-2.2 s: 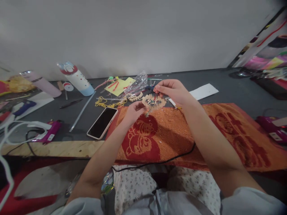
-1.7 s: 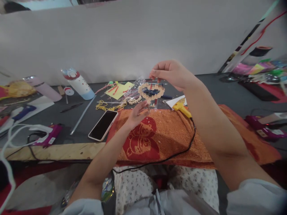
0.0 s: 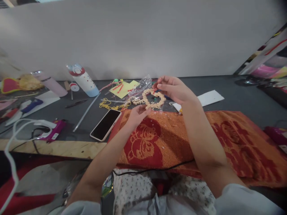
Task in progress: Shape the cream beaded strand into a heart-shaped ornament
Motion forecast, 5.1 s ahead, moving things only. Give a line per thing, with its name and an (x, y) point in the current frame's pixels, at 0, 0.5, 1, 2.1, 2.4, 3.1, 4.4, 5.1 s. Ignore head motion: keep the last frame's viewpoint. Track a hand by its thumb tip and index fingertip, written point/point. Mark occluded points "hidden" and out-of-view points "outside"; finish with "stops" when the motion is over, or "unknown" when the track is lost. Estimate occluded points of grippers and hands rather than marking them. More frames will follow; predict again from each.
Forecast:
cream beaded heart ornament with tassel: (154, 99) (153, 97) (148, 93) (146, 94) (147, 96) (139, 93) (138, 94) (142, 98)
left hand: (152, 109)/(149, 107) (150, 108)/(148, 106) (148, 106)/(144, 103) (148, 106)/(145, 103) (142, 101)/(140, 101) (136, 99)/(133, 100) (136, 99)/(133, 100) (139, 101)/(137, 103)
right hand: (155, 87)/(159, 85) (153, 89)/(157, 86) (149, 102)/(148, 91) (146, 101)/(145, 93) (147, 103)/(147, 95) (142, 107)/(144, 105) (147, 114)/(149, 116) (158, 98)/(159, 100)

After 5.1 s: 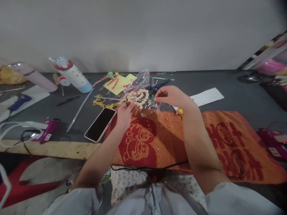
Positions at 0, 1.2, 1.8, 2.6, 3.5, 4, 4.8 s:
cream beaded heart ornament with tassel: (138, 98) (141, 100) (142, 100) (143, 100) (133, 110) (129, 111) (128, 116)
left hand: (135, 102)/(132, 103) (138, 104)/(137, 105) (139, 104)/(138, 103) (139, 105)/(134, 96) (127, 113)/(125, 105) (125, 115)/(120, 107) (125, 142)/(124, 132)
right hand: (154, 99)/(156, 100) (151, 97)/(151, 101) (152, 97)/(153, 102) (152, 100)/(150, 99) (142, 115)/(139, 106) (135, 109)/(136, 110) (135, 114)/(137, 114)

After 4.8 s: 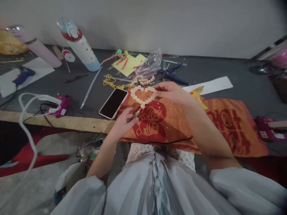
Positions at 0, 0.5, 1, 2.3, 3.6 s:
cream beaded heart ornament with tassel: (143, 96) (145, 102) (145, 104) (153, 107) (143, 101)
left hand: (140, 119)/(137, 111) (128, 112)/(126, 103) (138, 106)/(135, 103) (146, 108)/(142, 109) (138, 105)/(132, 103)
right hand: (151, 94)/(152, 94) (155, 101)/(154, 101) (158, 97)/(155, 98) (157, 113)/(155, 111) (185, 96)/(185, 101)

